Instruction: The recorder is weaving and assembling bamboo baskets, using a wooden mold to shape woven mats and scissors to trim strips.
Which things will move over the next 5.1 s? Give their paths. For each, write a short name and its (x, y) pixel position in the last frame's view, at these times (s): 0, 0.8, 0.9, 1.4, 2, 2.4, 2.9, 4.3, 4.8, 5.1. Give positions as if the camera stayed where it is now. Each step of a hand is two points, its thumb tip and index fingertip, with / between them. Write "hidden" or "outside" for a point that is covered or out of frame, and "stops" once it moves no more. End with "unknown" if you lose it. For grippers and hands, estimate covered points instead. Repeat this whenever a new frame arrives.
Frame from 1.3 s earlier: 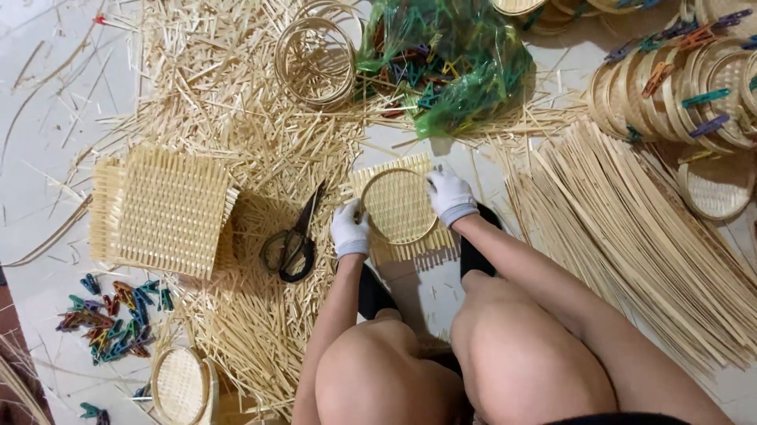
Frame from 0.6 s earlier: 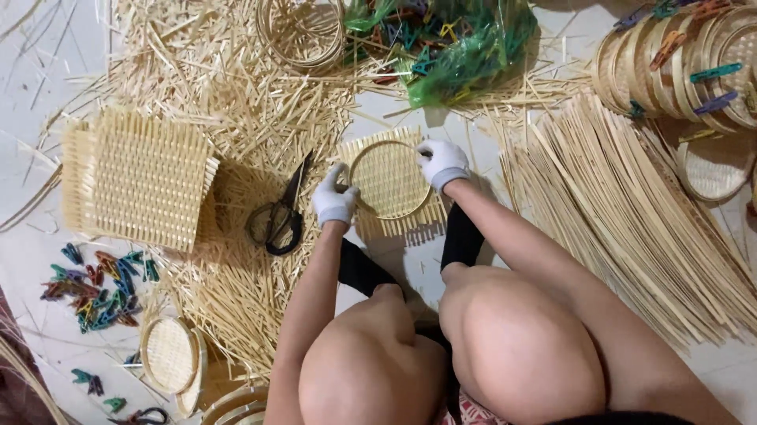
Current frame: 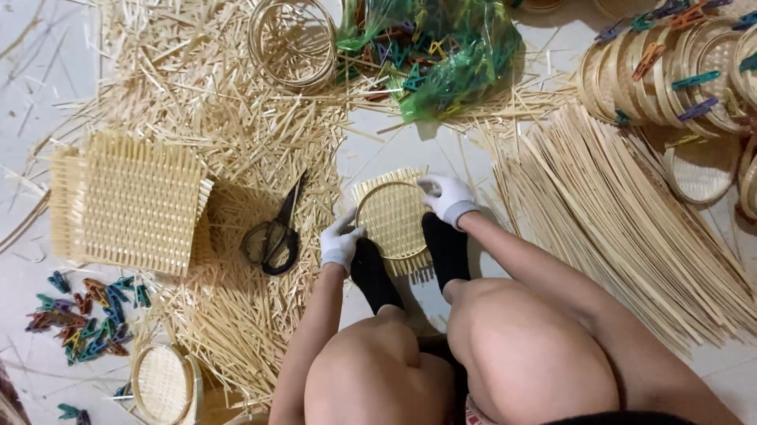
left hand: (364, 229)/(355, 209) (372, 208)/(373, 202) (376, 200)/(376, 190) (375, 200)/(372, 192) (369, 204)/(372, 190) (370, 205)/(369, 192) (371, 203)/(370, 193) (354, 218)/(337, 203) (394, 250)/(396, 260) (405, 257)/(410, 268)
right hand: (424, 199)/(421, 184) (414, 193)/(407, 186) (411, 189)/(404, 183) (404, 185)/(403, 177) (384, 182)/(392, 181) (380, 180)/(390, 184) (380, 181)/(390, 187) (363, 195)/(366, 186) (346, 225)/(367, 221) (349, 208)/(369, 209)

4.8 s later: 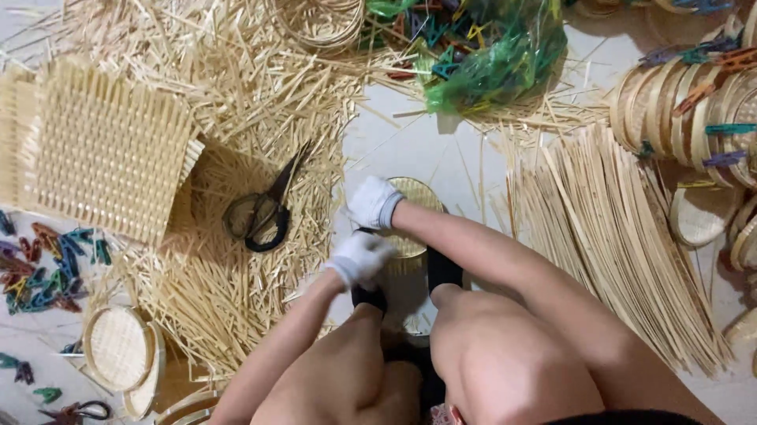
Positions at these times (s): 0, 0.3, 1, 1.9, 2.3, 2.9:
square woven bamboo mat: (405, 222) (401, 223) (405, 217) (400, 241) stops
round bamboo hoop: (405, 218) (402, 221) (404, 226) (400, 242) (403, 240) (402, 235)
left hand: (393, 253)/(393, 262) (399, 254)/(402, 264) (380, 203)/(376, 201) (382, 205)/(383, 201) (382, 201)/(383, 200) (366, 209)/(368, 210)
right hand: (345, 217)/(366, 214) (350, 199)/(370, 202) (439, 200)/(443, 195) (396, 206)/(397, 195) (390, 197)/(394, 201) (392, 191)/(399, 198)

